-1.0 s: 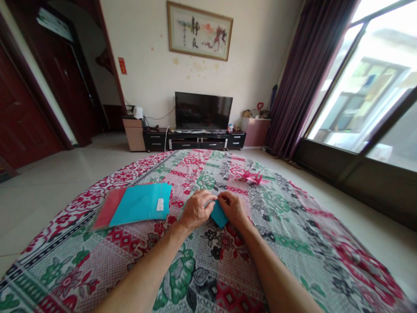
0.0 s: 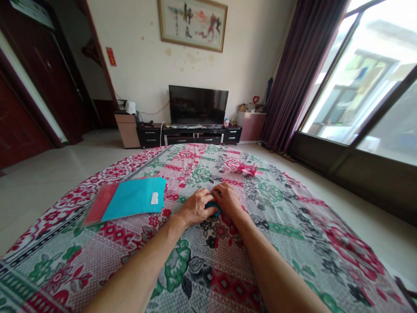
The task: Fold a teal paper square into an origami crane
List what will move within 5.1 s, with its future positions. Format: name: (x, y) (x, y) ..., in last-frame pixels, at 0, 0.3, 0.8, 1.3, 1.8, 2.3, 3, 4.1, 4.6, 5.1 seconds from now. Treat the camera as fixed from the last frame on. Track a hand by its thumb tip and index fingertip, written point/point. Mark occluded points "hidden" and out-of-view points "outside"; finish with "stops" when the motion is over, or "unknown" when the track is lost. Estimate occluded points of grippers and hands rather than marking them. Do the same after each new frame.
folded teal paper square: (214, 207) (213, 207) (214, 207) (216, 203) (217, 202) (213, 202) (214, 202) (217, 203) (215, 203) (220, 188)
left hand: (217, 210)/(217, 204) (217, 214)/(217, 203) (213, 205)/(217, 205) (211, 207)/(217, 200) (210, 207)/(216, 199) (204, 202)/(211, 198) (207, 202)/(213, 197) (207, 202)/(217, 195) (204, 201)/(211, 194) (209, 191)/(211, 189)
right hand: (214, 191)/(212, 193) (214, 192)/(212, 193) (214, 191)/(213, 192) (219, 192)/(217, 194) (224, 194)/(224, 194) (216, 207)/(216, 204) (214, 212)/(216, 203) (217, 203)/(222, 193) (218, 204)/(221, 197) (225, 189)/(226, 186)

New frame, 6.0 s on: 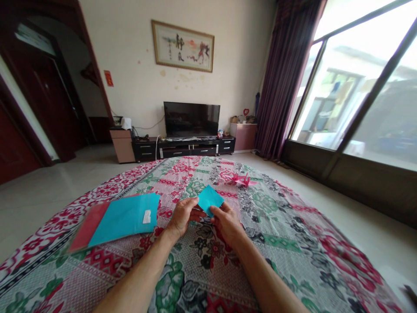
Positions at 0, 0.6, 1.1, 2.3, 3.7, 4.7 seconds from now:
left hand: (199, 199)/(201, 204) (197, 198)/(197, 205) (192, 193)/(194, 201) (197, 196)/(199, 189) (196, 194)/(198, 186) (200, 198)/(203, 198)
right hand: (211, 206)/(210, 201) (215, 201)/(212, 203) (208, 207)/(207, 211) (207, 206)/(209, 210) (206, 208)/(207, 212) (211, 208)/(213, 212)

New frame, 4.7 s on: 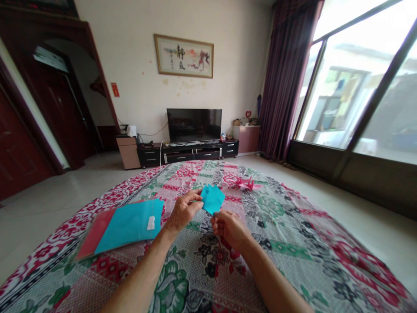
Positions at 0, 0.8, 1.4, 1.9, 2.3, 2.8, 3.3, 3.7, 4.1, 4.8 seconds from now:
left hand: (202, 203)/(206, 204) (205, 202)/(209, 200) (206, 202)/(210, 195) (203, 198)/(207, 200) (204, 199)/(208, 199) (202, 203)/(210, 194) (203, 200)/(209, 195) (202, 201)/(202, 193) (212, 208)/(212, 206) (207, 203)/(206, 208)
right hand: (214, 213)/(216, 217) (214, 211)/(213, 214) (215, 210)/(211, 209) (216, 209)/(213, 212) (215, 210)/(213, 213) (218, 209)/(215, 211) (218, 209)/(215, 212) (219, 207)/(218, 208) (220, 206)/(218, 205) (223, 204)/(224, 203)

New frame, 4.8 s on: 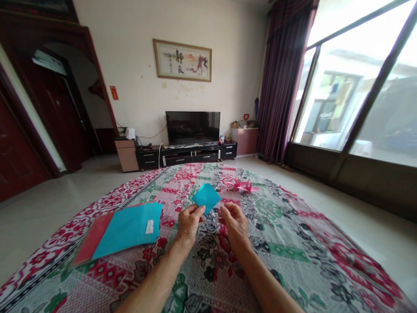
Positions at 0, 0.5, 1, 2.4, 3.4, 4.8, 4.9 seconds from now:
right hand: (221, 207)/(223, 206) (224, 207)/(224, 201) (223, 209)/(223, 204) (221, 210)/(221, 210) (223, 218)/(216, 210) (213, 210)/(207, 212) (214, 211)/(208, 212)

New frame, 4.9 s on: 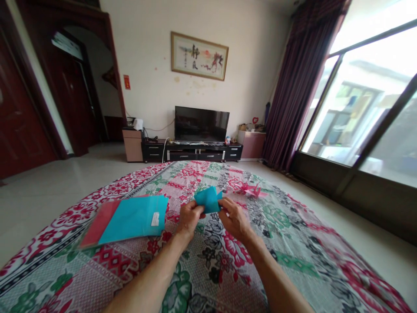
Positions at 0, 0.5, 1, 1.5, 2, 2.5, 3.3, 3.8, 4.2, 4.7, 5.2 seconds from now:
left hand: (206, 207)/(206, 206) (209, 207)/(207, 205) (209, 209)/(207, 206) (210, 210)/(208, 205) (210, 210)/(208, 205) (212, 209)/(211, 205) (209, 203)/(208, 199) stops
right hand: (222, 211)/(216, 212) (222, 206)/(216, 207) (221, 212)/(214, 206) (220, 212)/(215, 212) (221, 210)/(217, 210) (223, 208)/(220, 214) (219, 202)/(222, 196) (218, 199)/(220, 199) (217, 200)/(217, 201) (219, 201)/(218, 199) (217, 201)/(214, 201)

